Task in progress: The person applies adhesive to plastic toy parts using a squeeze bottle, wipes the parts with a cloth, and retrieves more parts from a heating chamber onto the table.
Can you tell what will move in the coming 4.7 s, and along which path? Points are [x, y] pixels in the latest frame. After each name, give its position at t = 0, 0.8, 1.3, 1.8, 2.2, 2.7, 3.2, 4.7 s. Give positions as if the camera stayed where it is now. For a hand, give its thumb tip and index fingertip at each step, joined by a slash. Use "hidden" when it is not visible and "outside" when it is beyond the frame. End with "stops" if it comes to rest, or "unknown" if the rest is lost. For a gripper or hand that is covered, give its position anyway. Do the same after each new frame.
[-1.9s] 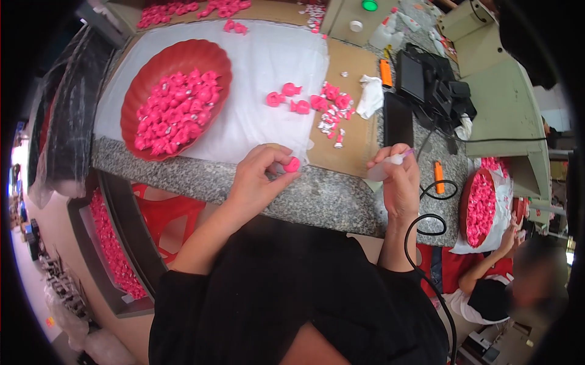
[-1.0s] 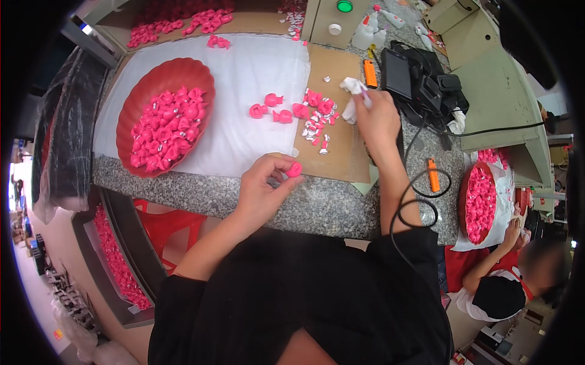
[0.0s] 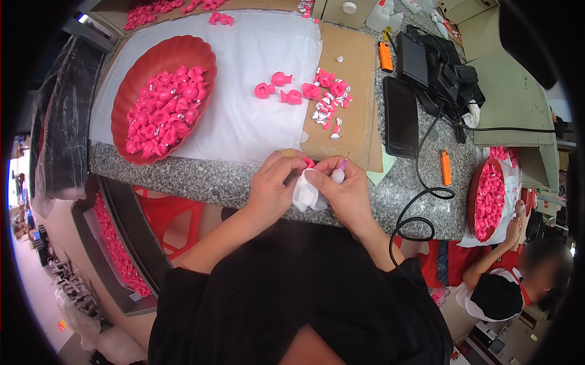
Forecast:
translucent glue squeeze bottle: [338, 175] [353, 170] [374, 151] [337, 140] [343, 165] [333, 172] [320, 175] [362, 152]
small white wiping cloth: [308, 192] [315, 188] [329, 200] [329, 200] [329, 200] [329, 200] [303, 219] [317, 180]
pink plastic toy body: [306, 163] [303, 163] [296, 162] [290, 163] [294, 165] [292, 168] [289, 168] hidden
tiny pink and white toy insert: [335, 136] [335, 136] [335, 136] [325, 128] [308, 163] [299, 167] [295, 165] hidden
left hand: [304, 176]/[304, 165] [308, 172]/[302, 163] [303, 176]/[296, 164] [296, 174]/[296, 152] [296, 172]/[300, 154] [297, 173]/[300, 159] [293, 173]/[297, 160] [161, 119]/[155, 99]
right hand: [312, 173]/[314, 171] [328, 169]/[330, 170] [355, 145]/[358, 148] [326, 134]/[335, 129] [314, 163]/[314, 159] [306, 168]/[307, 166] [302, 167]/[303, 169] [338, 162]/[343, 147]

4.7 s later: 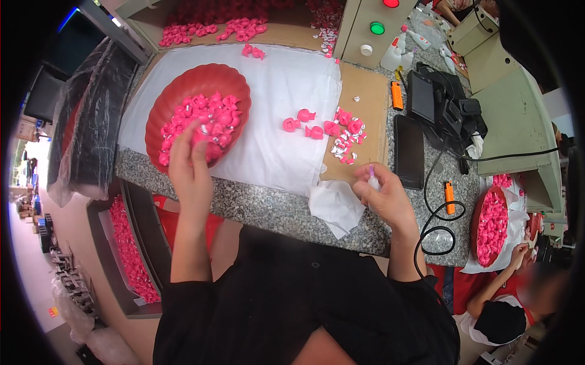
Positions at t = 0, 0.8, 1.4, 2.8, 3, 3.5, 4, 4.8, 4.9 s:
translucent glue squeeze bottle: [373, 183] [361, 175] [373, 170] [351, 188] [353, 187] [353, 187] [356, 182] [349, 183] [350, 184]
pink plastic toy body: [290, 125] [309, 157] [309, 168] [302, 170] [301, 171] [302, 174] [299, 181] stops
left hand: [204, 139]/[200, 120] [312, 165]/[313, 157] [317, 180]/[317, 164] [308, 178]/[305, 167] [308, 178]/[306, 166] [304, 185]/[306, 168] [298, 189]/[309, 175] stops
right hand: [352, 192]/[357, 179] [364, 171]/[353, 162] [377, 168]/[373, 161] [341, 191]/[354, 181] [344, 190]/[356, 180] [343, 189]/[355, 180] [350, 183]/[356, 173] [341, 185]/[350, 177] [342, 186]/[350, 177]

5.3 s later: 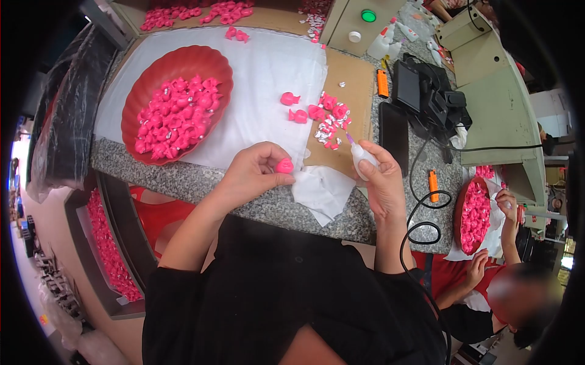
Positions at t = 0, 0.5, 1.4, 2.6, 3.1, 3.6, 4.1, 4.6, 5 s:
translucent glue squeeze bottle: [363, 159] [364, 141] [350, 152] [331, 169] [327, 169] [331, 170] [332, 176] [329, 169] [345, 171]
pink plastic toy body: [284, 166] [291, 161] [294, 165] [296, 172] [299, 169] [303, 165] [300, 167] [300, 170] [227, 129]
tiny pink and white toy insert: [333, 147] [333, 147] [328, 145] [303, 172] [305, 167] [310, 164] [304, 164] [303, 165] hidden
left hand: [291, 182]/[290, 170] [297, 173]/[297, 159] [295, 172]/[299, 159] [301, 177]/[305, 168] [301, 173]/[308, 164] [310, 172]/[316, 161] [293, 160]/[311, 164] [298, 168]/[311, 165] [183, 112]/[186, 99]
right hand: [360, 163]/[364, 144] [348, 144]/[351, 144] [341, 154]/[346, 152] [308, 176]/[311, 174] [311, 167]/[308, 170] [317, 163]/[315, 169] [321, 160]/[313, 168] [309, 166]/[312, 172] [345, 151]/[338, 159]

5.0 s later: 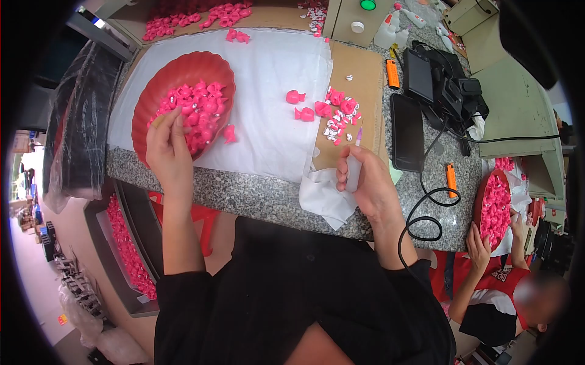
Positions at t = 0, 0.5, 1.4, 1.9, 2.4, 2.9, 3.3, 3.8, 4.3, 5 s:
translucent glue squeeze bottle: [353, 170] [351, 171] [353, 159] [340, 167] [352, 172] [344, 176] [343, 176] [346, 172] stops
pink plastic toy body: [229, 134] [234, 133] [184, 79] stops
pink plastic toy body: [293, 97] [293, 97] [286, 90] [312, 165] [292, 157] [290, 158] stops
left hand: [185, 121]/[186, 108] [230, 141]/[230, 128] [292, 99]/[285, 90] [312, 175]/[314, 156] [294, 167]/[293, 155] [295, 168]/[291, 153] [295, 168]/[291, 154] [293, 169]/[290, 156] [292, 173]/[293, 158] [289, 171]/[295, 159]
right hand: [352, 149]/[346, 158] [350, 153]/[346, 159] [361, 148]/[346, 147] [354, 158]/[335, 151] [346, 175]/[353, 162] [332, 181]/[347, 168] [329, 181]/[344, 168] [335, 176]/[347, 165] stops

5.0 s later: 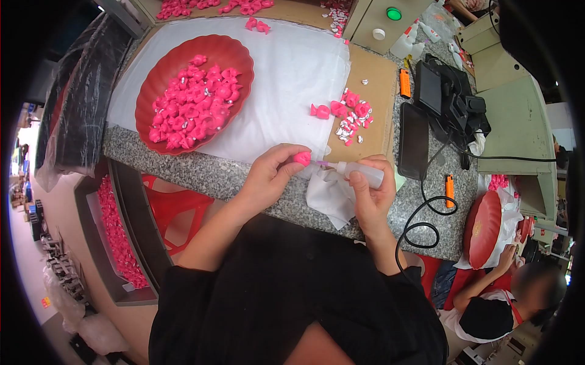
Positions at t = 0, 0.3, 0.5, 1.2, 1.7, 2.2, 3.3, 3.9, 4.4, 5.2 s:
translucent glue squeeze bottle: [362, 173] [362, 172] [361, 172] [368, 171] [369, 176] [342, 196] [340, 181] [346, 182] [340, 188] [394, 159]
small white wiping cloth: [330, 197] [330, 197] [330, 197] [330, 197] [330, 197] [326, 188] [317, 199] [326, 199] [323, 205] [333, 203]
pink plastic toy body: [303, 158] [304, 164] [305, 166] [302, 161] [299, 162] [299, 167] [306, 178] [310, 189] [309, 194] [311, 170]
left hand: [302, 166]/[308, 155] [302, 169]/[312, 159] [303, 171]/[312, 161] [300, 169]/[308, 160] [303, 172]/[303, 160] [303, 175]/[304, 165] [306, 186]/[309, 174] [306, 195]/[315, 187] [307, 200]/[313, 191] [310, 179]/[312, 170]
right hand: [351, 176]/[362, 166] [353, 173]/[363, 165] [351, 174]/[360, 165] [353, 172]/[364, 164] [364, 181]/[370, 162] [325, 194]/[332, 180] [316, 182]/[317, 183] [322, 190]/[323, 188] [320, 199]/[321, 193] [375, 155]/[378, 155]

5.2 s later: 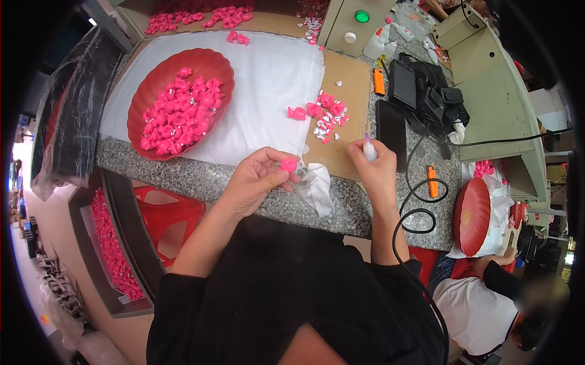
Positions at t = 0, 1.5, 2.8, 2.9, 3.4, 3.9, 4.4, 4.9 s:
translucent glue squeeze bottle: [369, 151] [350, 148] [327, 163] [326, 164] [328, 163] stops
pink plastic toy body: [288, 165] [296, 158] [294, 164] [295, 164] [299, 164] [298, 165] [299, 159] [299, 160]
tiny pink and white toy insert: hidden [324, 148] [302, 165] [302, 165] [302, 162] [302, 159] stops
left hand: [288, 174]/[289, 166] [295, 162]/[300, 152] [301, 172]/[305, 160] [300, 172]/[305, 161] [302, 168]/[303, 158] [300, 170]/[302, 163] [293, 159]/[307, 159] [291, 156]/[307, 162]
right hand: [350, 149]/[353, 149] [327, 150]/[331, 150] [307, 164]/[310, 167] [307, 164]/[309, 168] [309, 165]/[308, 167] [309, 167]/[308, 166] [313, 160]/[311, 162] [313, 159]/[311, 162]

